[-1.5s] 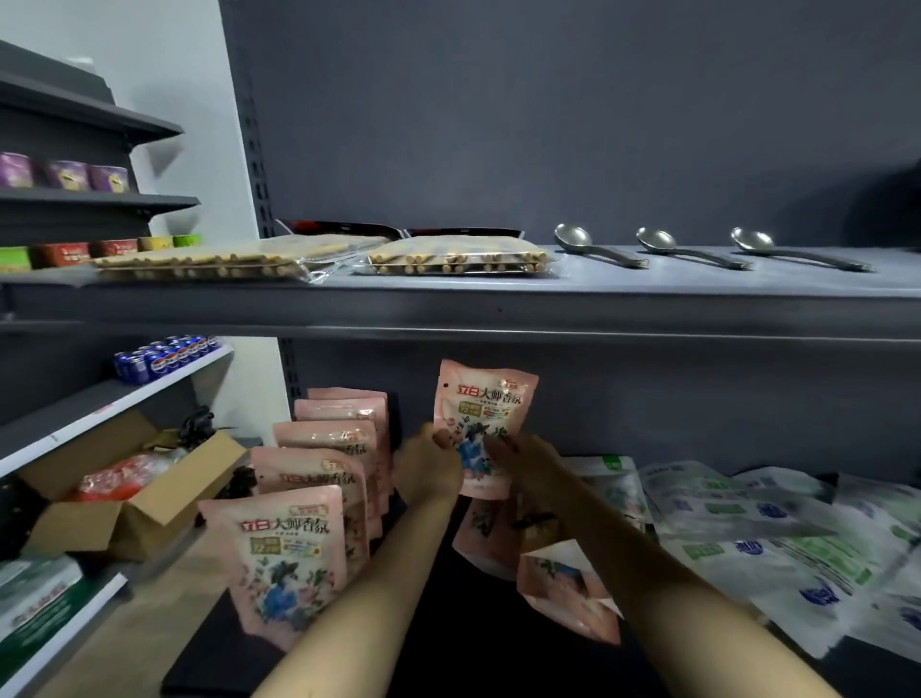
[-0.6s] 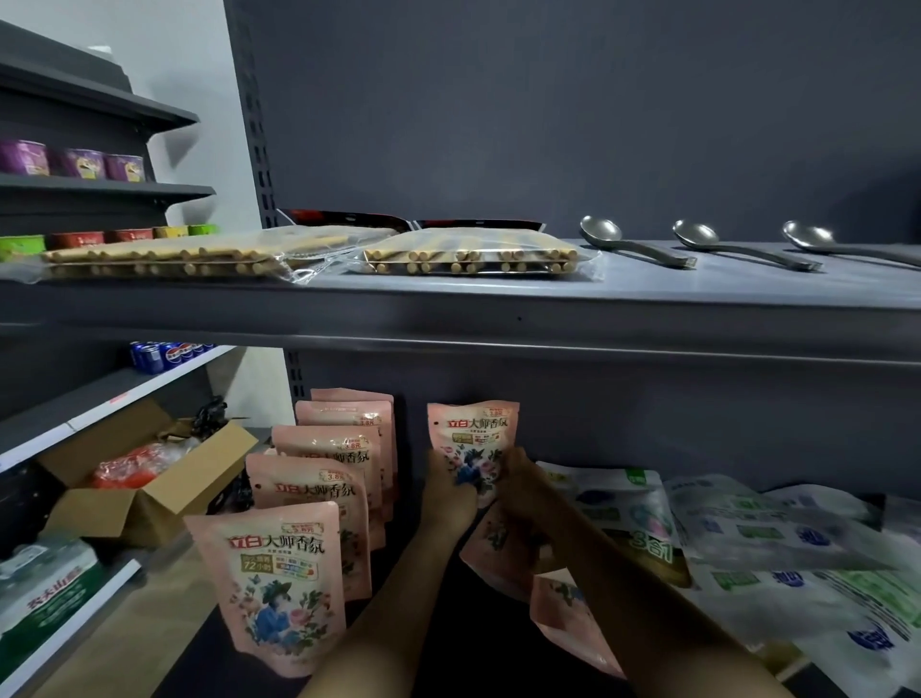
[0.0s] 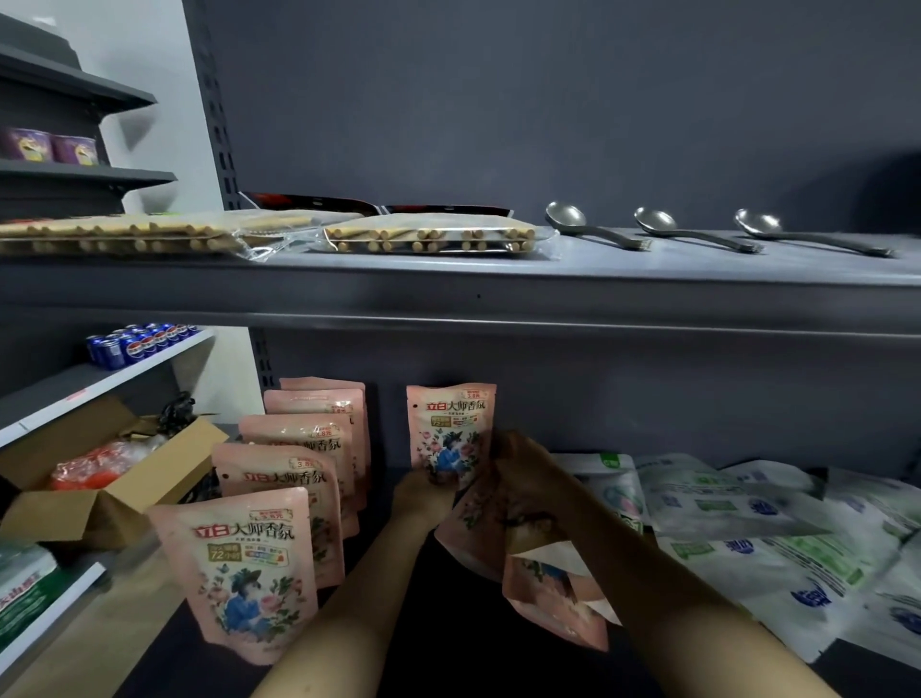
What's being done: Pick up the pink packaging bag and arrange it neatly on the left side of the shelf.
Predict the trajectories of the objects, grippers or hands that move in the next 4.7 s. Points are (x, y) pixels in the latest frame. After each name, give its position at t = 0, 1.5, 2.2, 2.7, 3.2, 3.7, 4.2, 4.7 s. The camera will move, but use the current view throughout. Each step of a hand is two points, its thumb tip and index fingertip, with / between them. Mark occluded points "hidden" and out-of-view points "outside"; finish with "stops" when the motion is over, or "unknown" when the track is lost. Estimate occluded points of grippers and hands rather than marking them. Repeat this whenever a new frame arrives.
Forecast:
pink detergent pouch: (450, 436) (428, 407) stops
pink detergent pouch: (475, 528) (490, 443) (460, 430) (457, 452) (445, 460) (441, 468) (435, 423) (435, 423)
pink detergent pouch: hidden (494, 551) (494, 551) (494, 551) (494, 551) (494, 551) (511, 524) (537, 532)
white and gold detergent pouch: (604, 489) (604, 489) (604, 489) (604, 489) (604, 489) (604, 489) (576, 524) (670, 522)
left hand: (466, 476)/(456, 482) (429, 450)/(435, 438) (421, 471)/(426, 435) (434, 487)/(430, 453) (441, 493)/(437, 453) (451, 474)/(431, 418) (531, 513)/(518, 516) (530, 532)/(530, 496)
right hand: (491, 459)/(482, 452) (517, 428)/(482, 456) (463, 470)/(480, 457) (473, 488)/(488, 467) (470, 491)/(479, 469) (511, 462)/(512, 453) (563, 483)/(545, 503) (577, 519)/(558, 523)

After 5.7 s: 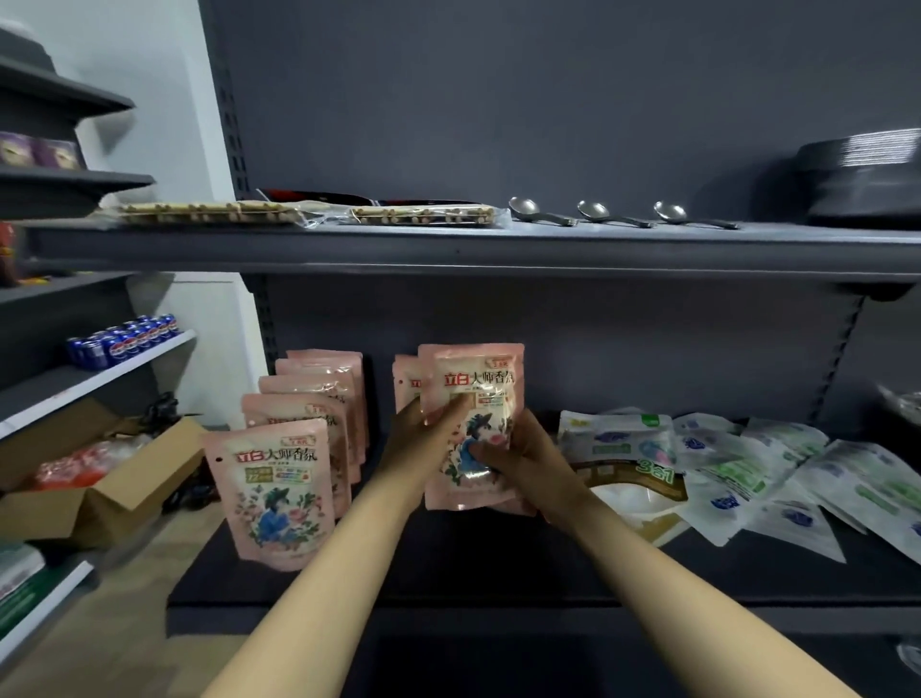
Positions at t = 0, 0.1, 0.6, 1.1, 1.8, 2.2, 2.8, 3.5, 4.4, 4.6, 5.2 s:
pink detergent pouch: (472, 429) (460, 427) (431, 425) (408, 429) (428, 425) (428, 426) (444, 411) stops
pink detergent pouch: (502, 472) (502, 472) (502, 472) (502, 472) (502, 472) (502, 472) (540, 483) (637, 468) (601, 392) (556, 393) (447, 446)
left hand: (472, 394)/(470, 393) (460, 393)/(464, 398) (422, 380)/(424, 393) (396, 392)/(384, 401) (417, 389)/(404, 404) (409, 378)/(402, 401) (485, 372)/(475, 364) (549, 404)/(537, 406) (557, 396)/(572, 392) (523, 398)/(526, 394) (446, 446)/(443, 444)
right hand: (471, 446)/(477, 410) (462, 451)/(467, 409) (445, 459)/(445, 460) (440, 449)/(449, 445) (462, 453)/(467, 448) (459, 446)/(469, 446) (526, 516)/(531, 452) (587, 470)/(596, 477) (561, 410)/(593, 377) (535, 414)/(529, 402) (453, 464)/(463, 473)

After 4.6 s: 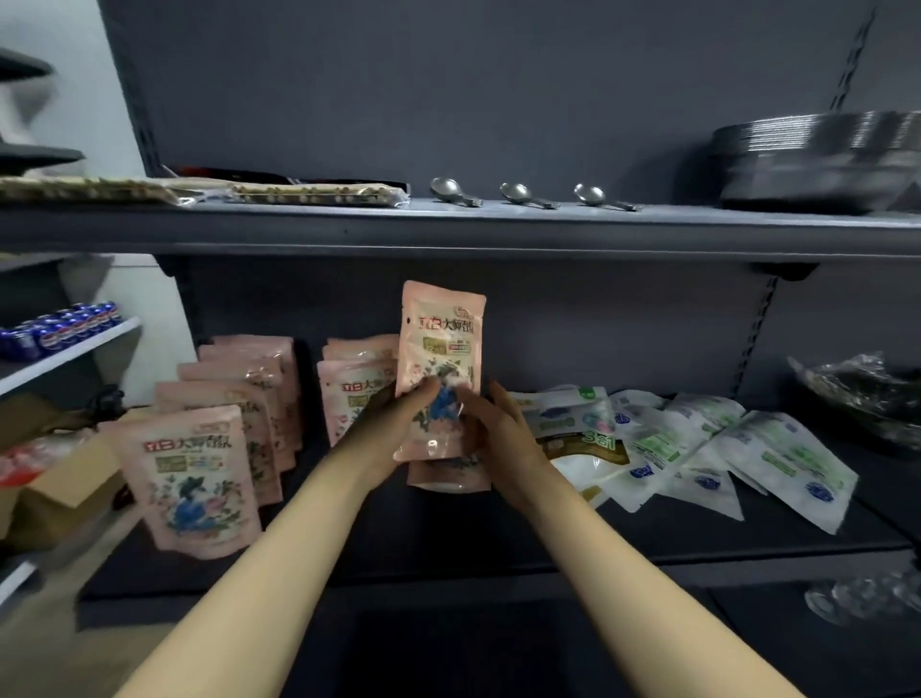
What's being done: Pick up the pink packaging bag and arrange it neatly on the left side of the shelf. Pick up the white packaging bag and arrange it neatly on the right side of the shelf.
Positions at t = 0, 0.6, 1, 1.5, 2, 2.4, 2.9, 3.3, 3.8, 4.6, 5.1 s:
pink detergent pouch: (439, 371) (356, 426) (351, 445) (339, 437) (325, 436) (345, 429) stops
pink detergent pouch: (449, 474) (449, 474) (449, 474) (449, 474) (426, 443) (433, 421) (470, 382) (493, 390) (472, 415) (349, 468) (356, 469)
left hand: (441, 379)/(447, 375) (368, 428)/(369, 426) (364, 447)/(355, 438) (362, 443)/(349, 435) (372, 397)/(303, 372) (367, 371)/(323, 326) (456, 341)/(481, 382) (494, 372)/(510, 379) (468, 402)/(472, 395) (335, 449)/(320, 450) (330, 476)/(337, 456)
right hand: (455, 394)/(453, 382) (377, 445)/(391, 454) (377, 467)/(386, 466) (374, 461)/(385, 461) (408, 467)/(413, 454) (457, 442)/(439, 420) (507, 372)/(491, 390) (492, 422)/(488, 403) (479, 422)/(468, 415) (363, 492)/(375, 472) (365, 506)/(384, 478)

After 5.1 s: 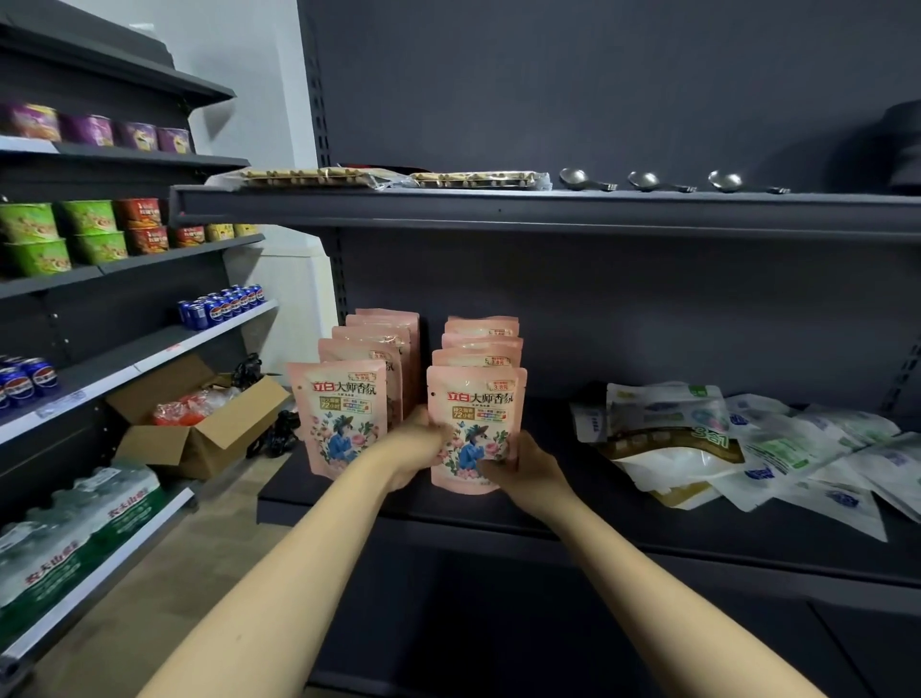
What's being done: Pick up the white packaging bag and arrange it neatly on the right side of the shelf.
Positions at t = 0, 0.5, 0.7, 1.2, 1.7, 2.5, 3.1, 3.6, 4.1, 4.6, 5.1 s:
white and gold detergent pouch: (589, 423) (589, 423) (589, 423) (589, 423) (591, 422) (627, 372) (693, 318) (695, 332) (644, 340) (605, 338) (596, 365)
white and gold detergent pouch: (669, 422) (669, 422) (669, 422) (669, 422) (678, 411) (706, 401) (749, 393) stops
left hand: (452, 430)/(457, 416) (486, 317)/(492, 276) (585, 336)/(588, 311) (638, 355)/(638, 341) (583, 395)/(576, 392) (606, 345)/(601, 331) (674, 332)/(678, 325) (694, 364)/(661, 376) (618, 352)/(597, 341) (573, 345)/(551, 347) (571, 378)/(563, 375)
right hand: (480, 461)/(495, 441) (610, 367)/(599, 383) (724, 380)/(726, 404) (800, 399)/(777, 401) (705, 382)/(693, 386) (657, 394)/(649, 406) (736, 320)/(667, 347) (712, 370)/(689, 353) (673, 366)/(658, 363) (629, 353)/(643, 353) (636, 379)/(632, 383)

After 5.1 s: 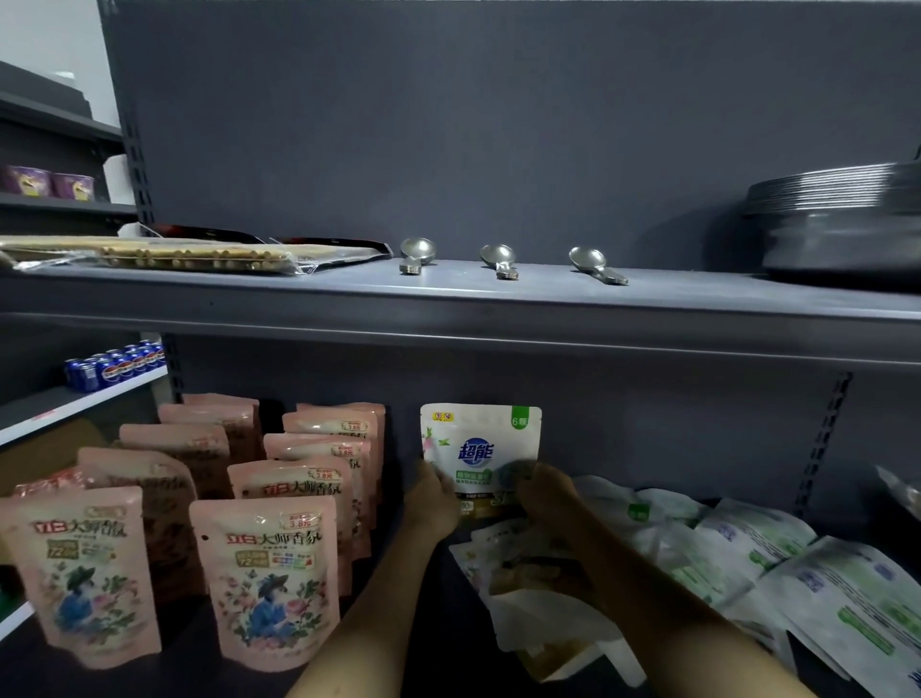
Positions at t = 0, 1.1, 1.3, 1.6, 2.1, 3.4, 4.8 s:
white and gold detergent pouch: (479, 459) (489, 466) (477, 429) stops
white and gold detergent pouch: (540, 620) (540, 620) (540, 620) (522, 618) (539, 619) (587, 568) (517, 466)
white and gold detergent pouch: (540, 567) (540, 567) (573, 585) (587, 594) (625, 602) (701, 573) (665, 553)
left hand: (447, 478)/(441, 473) (468, 500)/(473, 510) (507, 527)/(504, 535) (514, 526)/(502, 512) (495, 532)/(501, 532) (513, 454)/(515, 469) (450, 455)/(449, 454)
right hand: (522, 478)/(523, 479) (561, 491)/(556, 486) (549, 521)/(559, 502) (563, 538)/(562, 508) (555, 550)/(556, 554) (589, 567)/(584, 538) (530, 471)/(542, 483)

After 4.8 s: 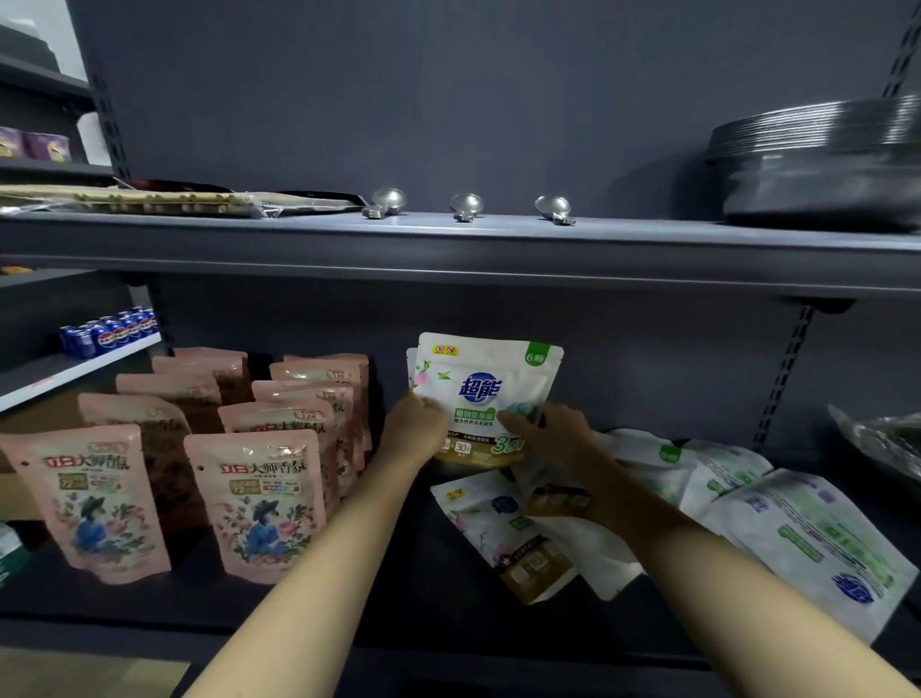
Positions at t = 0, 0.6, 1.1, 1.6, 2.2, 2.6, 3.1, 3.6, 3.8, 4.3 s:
white and gold detergent pouch: (482, 402) (455, 420) (453, 414) stops
white and gold detergent pouch: (504, 533) (504, 533) (504, 533) (504, 533) (509, 538) (534, 539) (523, 475) (504, 430) (487, 422) (453, 452)
white and gold detergent pouch: (622, 472) (622, 472) (622, 472) (622, 472) (622, 472) (647, 497) (606, 562) stops
left hand: (425, 396)/(426, 397) (429, 428)/(408, 404) (430, 431)/(393, 394) (438, 463)/(437, 464) (464, 490)/(472, 476) (476, 451)/(474, 445) (452, 364)/(461, 378) (457, 400)/(459, 412) (446, 403)/(445, 398) (408, 440)/(408, 451)
right hand: (500, 411)/(514, 423) (497, 424)/(504, 442) (499, 429)/(503, 440) (522, 436)/(524, 443) (523, 498)/(526, 495) (544, 497)/(542, 503) (601, 402)/(516, 416) (514, 454)/(499, 435) (502, 446)/(492, 430) (470, 473)/(506, 461)

